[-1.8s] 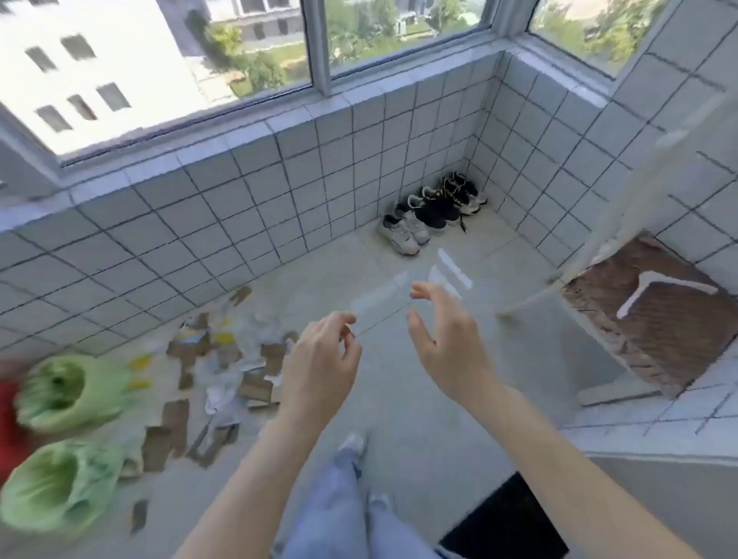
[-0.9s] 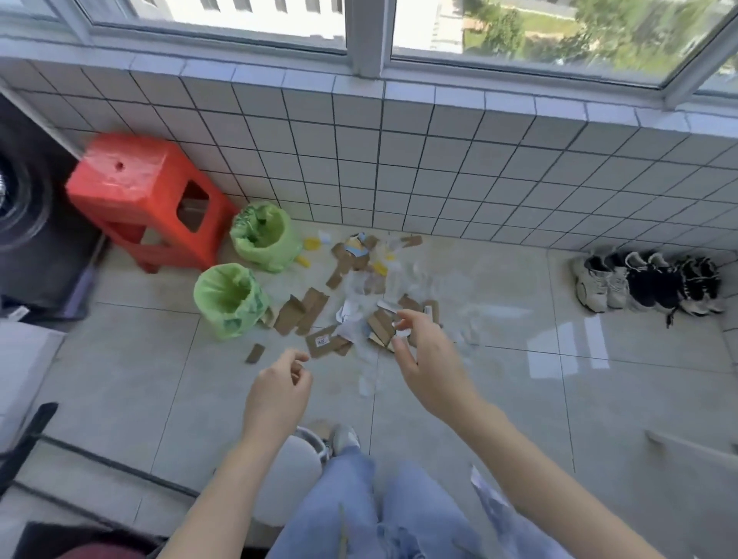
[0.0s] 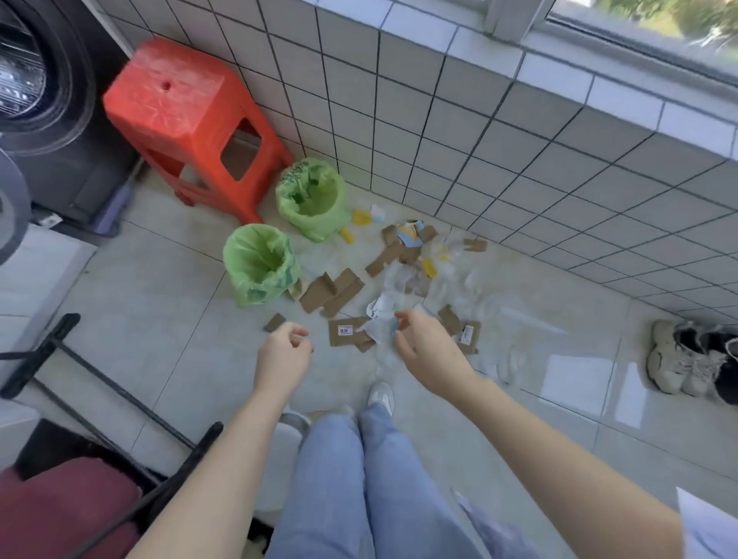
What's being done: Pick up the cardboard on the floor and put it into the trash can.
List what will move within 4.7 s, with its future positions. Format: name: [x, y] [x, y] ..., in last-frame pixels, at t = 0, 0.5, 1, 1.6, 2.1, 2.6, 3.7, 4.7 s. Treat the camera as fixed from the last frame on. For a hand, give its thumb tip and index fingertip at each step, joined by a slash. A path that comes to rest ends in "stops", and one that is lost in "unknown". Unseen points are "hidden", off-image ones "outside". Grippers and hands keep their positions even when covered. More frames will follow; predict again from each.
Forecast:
small corrugated cardboard scrap: [274, 323] [274, 323] [274, 323] [274, 323] [278, 318] [296, 310] [317, 298] [316, 301]
cardboard piece with 4010 label: [349, 331] [349, 331] [349, 331] [349, 331] [346, 336] [344, 332] [347, 306] [349, 310]
left hand: [301, 344]/[309, 337] [297, 320]/[303, 318] [284, 301]/[287, 301] [281, 320]/[276, 308] [278, 324]/[277, 309] [297, 314]/[300, 312] [323, 293]/[321, 293] [322, 294]/[322, 293]
right hand: [399, 327]/[397, 310] [383, 297]/[383, 289] [348, 306]/[350, 301] [339, 330]/[342, 313] [341, 341]/[342, 315] [343, 331]/[347, 324] [356, 299]/[353, 300] [349, 302]/[350, 300]

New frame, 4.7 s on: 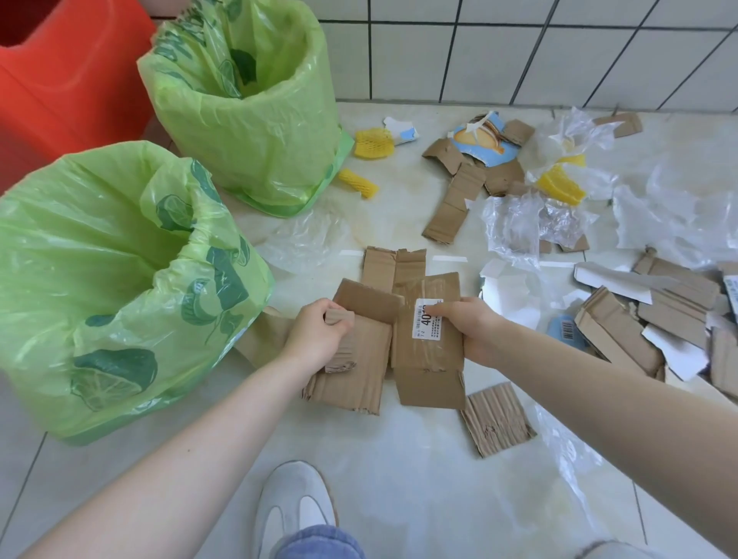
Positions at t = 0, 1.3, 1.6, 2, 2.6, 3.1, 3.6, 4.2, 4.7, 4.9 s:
small corrugated cardboard scrap: [339, 341] [140, 246] outside hidden hidden hidden hidden hidden hidden hidden
cardboard piece with 4010 label: [428, 338] [335, 185] [155, 95] [69, 123] [93, 180] [78, 214] [84, 284] hidden hidden hidden
cardboard piece with folded flap: [360, 349] [186, 231] outside outside outside [15, 285] hidden hidden hidden hidden
long creased cardboard panel: [392, 274] [243, 63] outside outside [83, 51] [48, 108] [93, 189] [163, 260] [135, 270] [135, 270]
left hand: [349, 319]/[348, 316] [167, 197]/[133, 190] outside outside [26, 228]/outside [33, 187]/outside [19, 201]/outside [85, 248]/[100, 215] [121, 240]/[133, 206] [177, 231]/[196, 203]
right hand: [426, 315]/[424, 312] [335, 173]/[319, 163] [156, 49]/[138, 30] [65, 67]/[61, 67] [101, 138]/[99, 128] [69, 199]/[51, 180] [114, 176]/[85, 132] [154, 219]/[94, 199] [182, 213]/[179, 207] [259, 249]/[253, 235]

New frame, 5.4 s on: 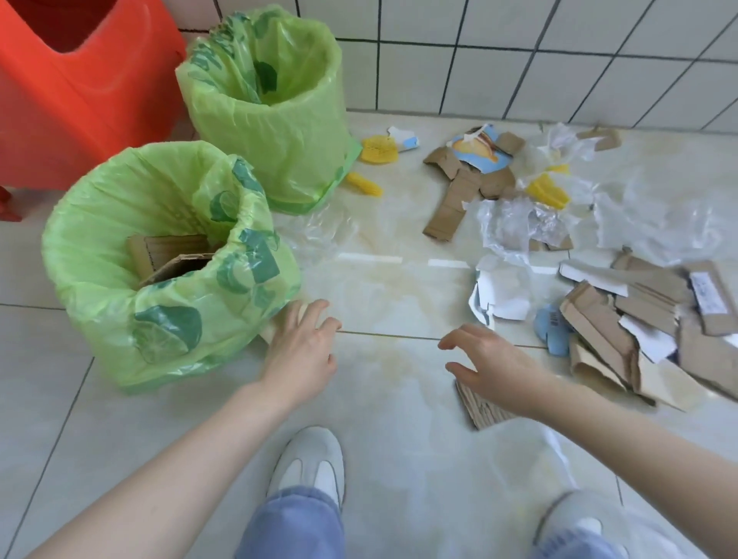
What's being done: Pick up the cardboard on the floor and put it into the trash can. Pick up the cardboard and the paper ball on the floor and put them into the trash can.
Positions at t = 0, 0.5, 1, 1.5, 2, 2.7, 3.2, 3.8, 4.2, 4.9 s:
crushed tan paper cup: [277, 326] [311, 336] [344, 346] [353, 351] [414, 307] [475, 227] [462, 249] [380, 250] [224, 206] [95, 236]
square corrugated cardboard piece: [482, 407] [482, 401] [468, 402] [464, 394] [515, 296] [491, 297] [492, 305] [449, 281] [310, 197] [178, 197]
narrow cardboard strip: [452, 206] [452, 206] [452, 206] [452, 206] [452, 206] [452, 206] [447, 202] [352, 182] [165, 108] [126, 188]
torn white carton scrap: [504, 290] [504, 290] [504, 290] [504, 290] [504, 290] [483, 272] [484, 272] [446, 234] [283, 133] [134, 180]
left hand: [327, 350]/[338, 319] [291, 343]/[321, 310] [316, 356]/[340, 338] [351, 374]/[359, 323] [428, 315]/[403, 281] [473, 216]/[456, 218] [460, 250]/[442, 235] [376, 251]/[371, 226] [229, 204]/[142, 115] [97, 221]/[54, 188]
right hand: [446, 359]/[438, 341] [492, 419]/[476, 366] [472, 425]/[466, 370] [466, 406]/[466, 371] [511, 295]/[518, 296] [492, 295]/[494, 303] [494, 302]/[486, 290] [451, 278]/[453, 233] [323, 176]/[324, 144] [188, 167]/[190, 139]

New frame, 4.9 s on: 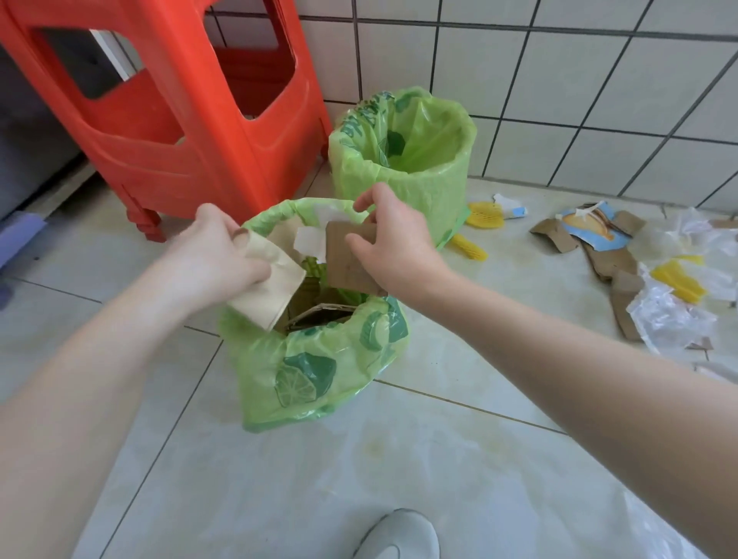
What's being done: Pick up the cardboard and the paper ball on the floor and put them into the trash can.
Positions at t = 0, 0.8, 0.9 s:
crushed tan paper cup: [265, 280] [324, 291] [323, 300]
left hand: [266, 266]/[238, 233] [339, 264]/[323, 238] [340, 252]/[329, 218]
right hand: [352, 228]/[358, 203] [429, 263]/[413, 251] [448, 277]/[434, 265]

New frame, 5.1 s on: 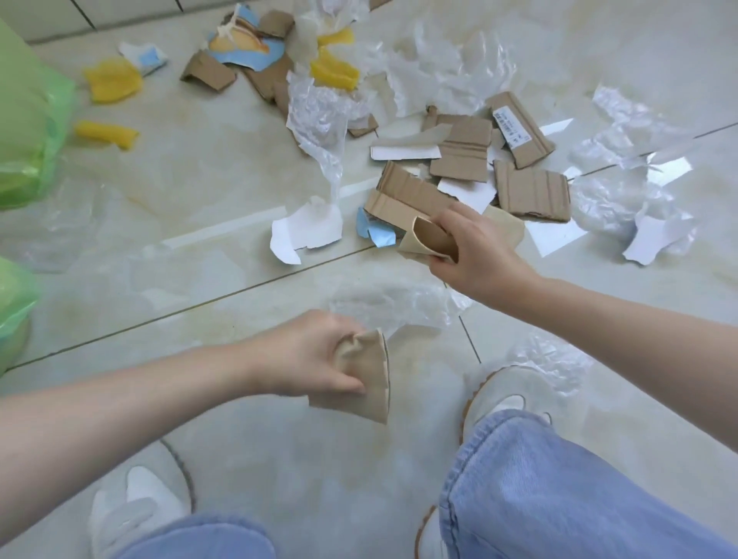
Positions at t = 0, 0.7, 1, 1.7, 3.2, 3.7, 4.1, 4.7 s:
flattened tan paper cup: [357, 377] [302, 226] [304, 233] [296, 229] [366, 234] [364, 241] [309, 238] outside
crushed tan paper cup: [428, 240] [409, 216] [402, 220] [412, 178] [440, 122] [420, 130] [403, 91] [12, 22]
L-shaped cardboard piece: [406, 198] [389, 185] [391, 183] [407, 222] [418, 161] [402, 172] [370, 133] outside
torn white paper piece: [306, 229] [332, 223] [331, 226] [315, 206] [394, 216] [389, 221] [333, 204] outside
left hand: [362, 388]/[352, 367] [315, 224]/[294, 203] [317, 234]/[303, 209] [307, 233]/[301, 219] [378, 223]/[369, 198] [373, 231]/[359, 221] [320, 226]/[305, 220] outside
right hand: [436, 257]/[434, 240] [405, 228]/[413, 204] [396, 223]/[405, 201] [409, 180]/[413, 171] [431, 119]/[434, 114] [414, 127]/[419, 132] [396, 84]/[397, 93] [5, 21]/[11, 30]

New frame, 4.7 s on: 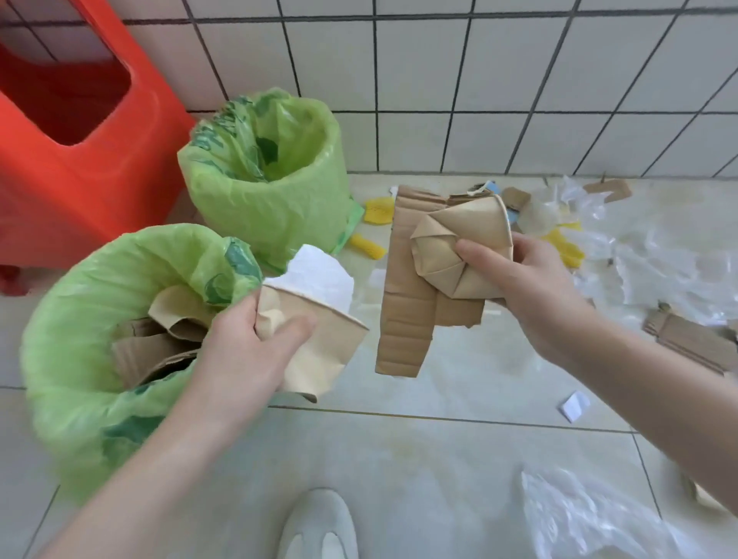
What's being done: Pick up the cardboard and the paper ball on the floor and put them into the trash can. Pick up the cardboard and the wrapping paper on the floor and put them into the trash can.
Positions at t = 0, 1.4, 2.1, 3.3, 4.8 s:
flattened tan paper cup: [311, 342] [125, 342] [167, 383] [167, 360] hidden
crushed tan paper cup: [461, 247] [143, 308] [196, 347] [196, 347] hidden
L-shaped cardboard piece: [415, 288] [105, 266] [164, 292] [188, 280] hidden
torn white paper piece: [314, 278] [97, 285] hidden hidden hidden
left hand: [311, 317]/[311, 304] [127, 306]/[89, 261] [181, 327]/[173, 306] [384, 313]/[392, 304] [411, 228]/[414, 217]
right hand: [458, 245]/[451, 246] [129, 298]/[123, 203] [199, 284]/[173, 265] [481, 303]/[473, 293] [507, 219]/[497, 197]

